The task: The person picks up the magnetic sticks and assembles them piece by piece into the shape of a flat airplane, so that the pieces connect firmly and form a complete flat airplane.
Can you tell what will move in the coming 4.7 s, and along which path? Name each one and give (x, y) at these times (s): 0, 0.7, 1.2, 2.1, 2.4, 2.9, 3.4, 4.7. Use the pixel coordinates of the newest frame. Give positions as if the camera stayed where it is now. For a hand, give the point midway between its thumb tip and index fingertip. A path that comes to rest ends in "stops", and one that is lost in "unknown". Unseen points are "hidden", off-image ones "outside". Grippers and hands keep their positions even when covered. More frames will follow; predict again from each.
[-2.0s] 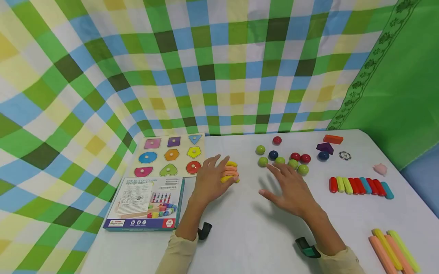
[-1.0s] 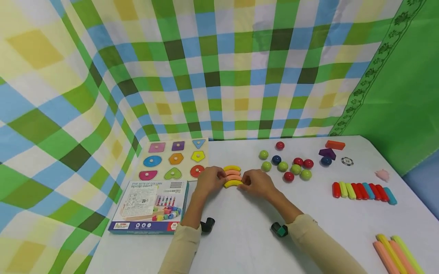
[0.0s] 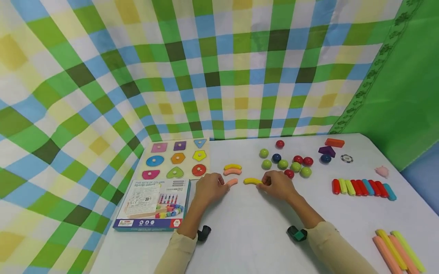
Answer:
yellow curved magnetic stick: (252, 180) (250, 181) (248, 183) (251, 184) (247, 183) (252, 181) (251, 184) (246, 189)
peach curved magnetic stick: (232, 182) (234, 190) (236, 193) (236, 194) (235, 195) (235, 196) (235, 196) (239, 208)
left hand: (230, 188) (234, 195) (237, 198) (237, 200) (236, 200) (236, 201) (236, 201) (240, 196)
right hand: (264, 187) (261, 187) (259, 188) (258, 187) (251, 185) (253, 179) (257, 186) (249, 190)

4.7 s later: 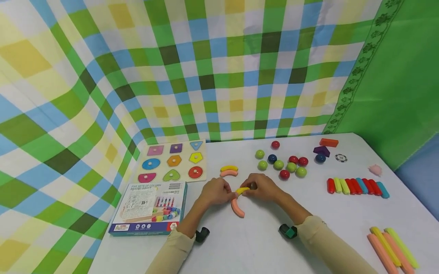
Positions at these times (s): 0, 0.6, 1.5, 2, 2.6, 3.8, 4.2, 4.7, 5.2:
short red magnetic stick: (331, 186) (331, 186) (330, 183) (286, 189) (250, 192) (252, 193) (250, 193) stops
right hand: (246, 191) (266, 179) (334, 190) (292, 194) (255, 193) (255, 194) (253, 196) (253, 194) (286, 174)

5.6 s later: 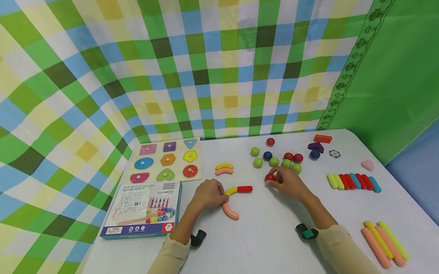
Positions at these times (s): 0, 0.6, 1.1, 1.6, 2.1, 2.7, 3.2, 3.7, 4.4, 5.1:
red magnetic ball: (270, 179) (257, 187) stops
short lime magnetic stick: (333, 181) (333, 181) (333, 181) (330, 178) (321, 182) (259, 217) (247, 216) (248, 216) (257, 212) (254, 215)
right hand: (273, 180) (260, 190) (270, 185) (335, 179) (325, 185) (263, 219) (249, 219) (250, 219) (258, 214) (253, 218)

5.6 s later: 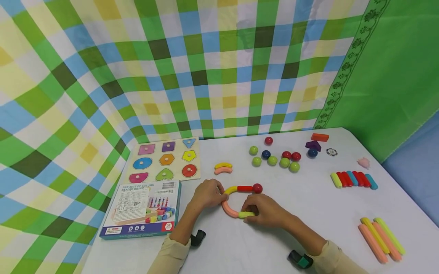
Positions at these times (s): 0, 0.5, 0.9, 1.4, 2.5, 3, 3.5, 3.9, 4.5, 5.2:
green magnetic ball: (294, 167) (294, 167) (294, 166) (292, 169) (259, 212) (256, 209) (254, 215) stops
short lime magnetic stick: (337, 180) (337, 180) (337, 180) (337, 180) (337, 180) (337, 180) (337, 180) (335, 177) (311, 186) (259, 174)
left hand: (229, 197) (228, 197) (230, 197) (240, 211) (239, 215) stops
right hand: (246, 218) (259, 205) (298, 172) (296, 170) (261, 214) (258, 212) (283, 185) (335, 179) (315, 193) (262, 178)

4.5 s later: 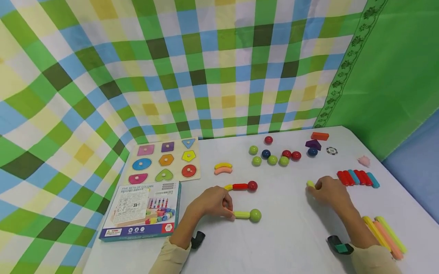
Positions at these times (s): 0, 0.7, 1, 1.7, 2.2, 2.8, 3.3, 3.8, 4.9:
yellow curved magnetic stick: (228, 187) (228, 188) (228, 188) (228, 189) (228, 189) hidden hidden (216, 208) (216, 211)
peach curved magnetic stick: hidden hidden hidden hidden hidden (224, 215) (223, 215) (222, 224) (223, 231)
short red magnetic stick: (240, 186) (240, 186) (240, 186) (240, 186) (240, 186) (242, 190) (241, 190) (239, 196) (232, 202)
red magnetic ball: (252, 186) (252, 186) (252, 186) (252, 186) (252, 186) (252, 190) (252, 190) (247, 197) (244, 200)
short lime magnetic stick: (242, 215) (242, 215) (242, 215) (242, 215) (242, 215) (240, 218) (241, 218) (241, 225) (242, 227)
short lime magnetic stick: (312, 185) (259, 173) (252, 176) (251, 178) (251, 178) (251, 180) (251, 179) (247, 186) (243, 186)
left hand: (236, 216) (236, 216) (235, 216) (234, 217) (234, 218) (242, 197) (246, 192) (241, 200) (246, 191)
right hand: (316, 193) (262, 178) (255, 178) (263, 175) (334, 172) (342, 176) (343, 176) (349, 176) (334, 170)

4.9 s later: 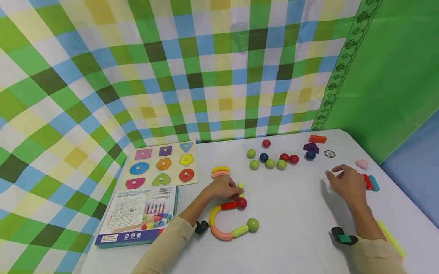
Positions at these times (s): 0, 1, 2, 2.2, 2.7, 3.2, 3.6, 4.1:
yellow curved magnetic stick: (213, 215) (213, 216) (212, 218) (212, 218) (210, 221) (209, 223) stops
short lime magnetic stick: (241, 190) (241, 190) (240, 192) (240, 192) (236, 193) stops
green magnetic ball: (281, 164) (263, 169) (238, 179) (238, 180) (231, 181) stops
yellow curved magnetic stick: (221, 169) (221, 169) (221, 169) (221, 169) (220, 169) (219, 169) (219, 169) (233, 166)
right hand: (331, 173) (267, 171) (244, 182) (243, 180) (233, 167) (232, 170) (227, 169) (242, 169)

